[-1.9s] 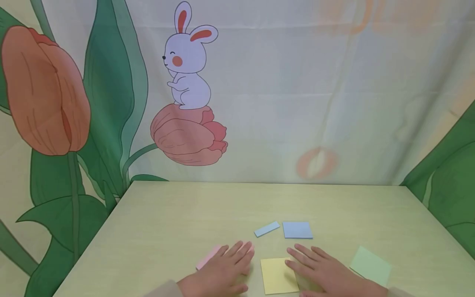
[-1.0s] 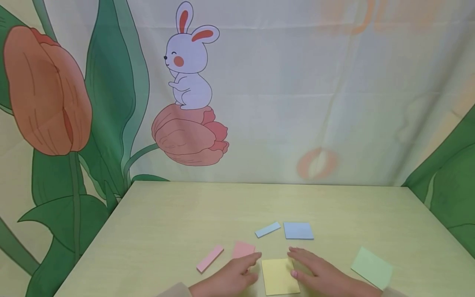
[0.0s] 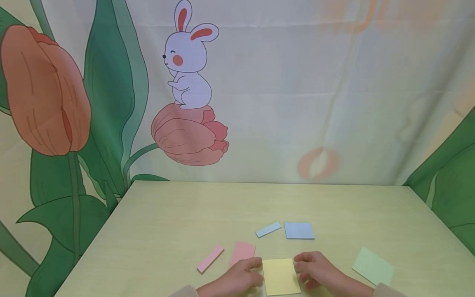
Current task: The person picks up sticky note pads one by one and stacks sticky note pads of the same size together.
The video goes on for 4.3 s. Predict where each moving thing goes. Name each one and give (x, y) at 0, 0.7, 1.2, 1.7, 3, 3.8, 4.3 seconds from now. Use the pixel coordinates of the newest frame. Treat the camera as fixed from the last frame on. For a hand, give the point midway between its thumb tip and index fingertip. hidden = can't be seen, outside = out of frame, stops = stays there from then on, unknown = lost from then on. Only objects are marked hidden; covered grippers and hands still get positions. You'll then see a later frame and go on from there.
yellow square sticky note pad: (281, 276) (281, 276) (281, 271) (280, 268) (279, 263) stops
left hand: (255, 256) (256, 257) (257, 252) (258, 248) (257, 245) stops
right hand: (283, 251) (284, 255) (282, 251) (281, 249) (283, 239) stops

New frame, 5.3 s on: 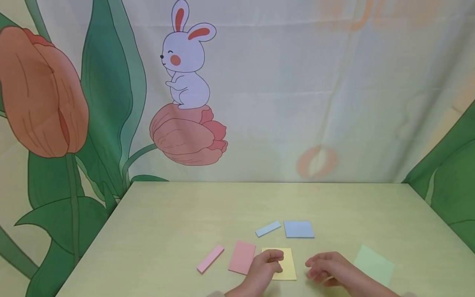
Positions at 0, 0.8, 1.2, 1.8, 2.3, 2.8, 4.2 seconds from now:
left hand: (272, 248) (290, 251) (294, 253) (291, 254) (288, 251) (277, 243) (256, 248)
right hand: (296, 253) (317, 245) (331, 239) (346, 236) (351, 240) (354, 251) unknown

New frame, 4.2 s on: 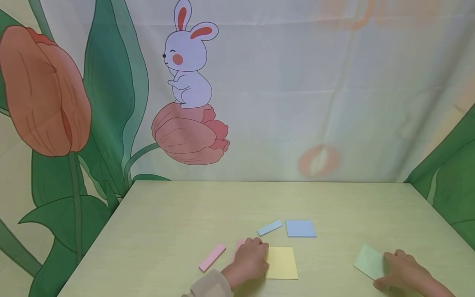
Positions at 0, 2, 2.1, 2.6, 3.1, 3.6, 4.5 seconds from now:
green square sticky note pad: (375, 266) hidden (372, 267) (367, 262) (358, 257) (350, 254) (327, 258)

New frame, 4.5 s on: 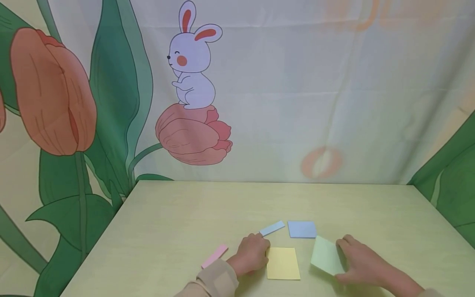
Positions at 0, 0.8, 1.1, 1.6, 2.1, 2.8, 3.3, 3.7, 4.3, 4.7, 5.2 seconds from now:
green square sticky note pad: (330, 257) (310, 259) (304, 260) (296, 265) (291, 264) (286, 263) stops
right hand: (319, 248) (302, 248) (298, 251) (291, 253) (286, 252) (281, 251) (279, 250) (278, 249) (278, 250) (278, 249) (283, 231)

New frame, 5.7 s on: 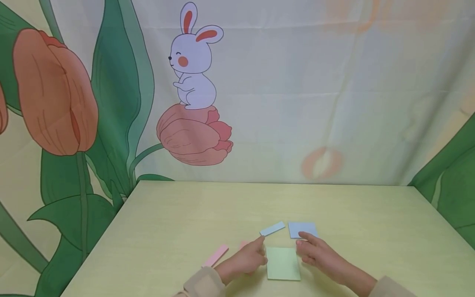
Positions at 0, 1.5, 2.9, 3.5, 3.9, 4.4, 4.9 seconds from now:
left hand: (258, 236) (259, 241) (259, 229) (260, 230) (259, 230) (255, 226) (249, 227)
right hand: (286, 226) (289, 241) (288, 229) (286, 227) (287, 227) (290, 221) (290, 220)

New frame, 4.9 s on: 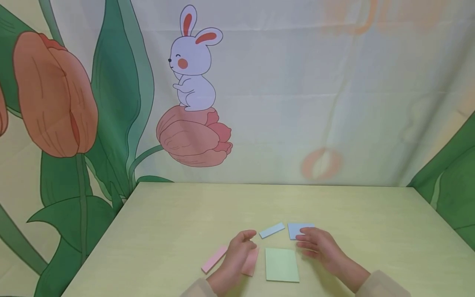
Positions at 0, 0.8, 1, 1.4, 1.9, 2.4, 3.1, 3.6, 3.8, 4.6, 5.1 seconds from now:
left hand: (249, 229) (244, 232) (244, 232) (241, 233) (240, 234) (241, 236) (240, 238) (238, 236) stops
right hand: (290, 221) (268, 224) (264, 227) (259, 231) (256, 231) (254, 232) (253, 235) (253, 230) (254, 228) (272, 222) (278, 221)

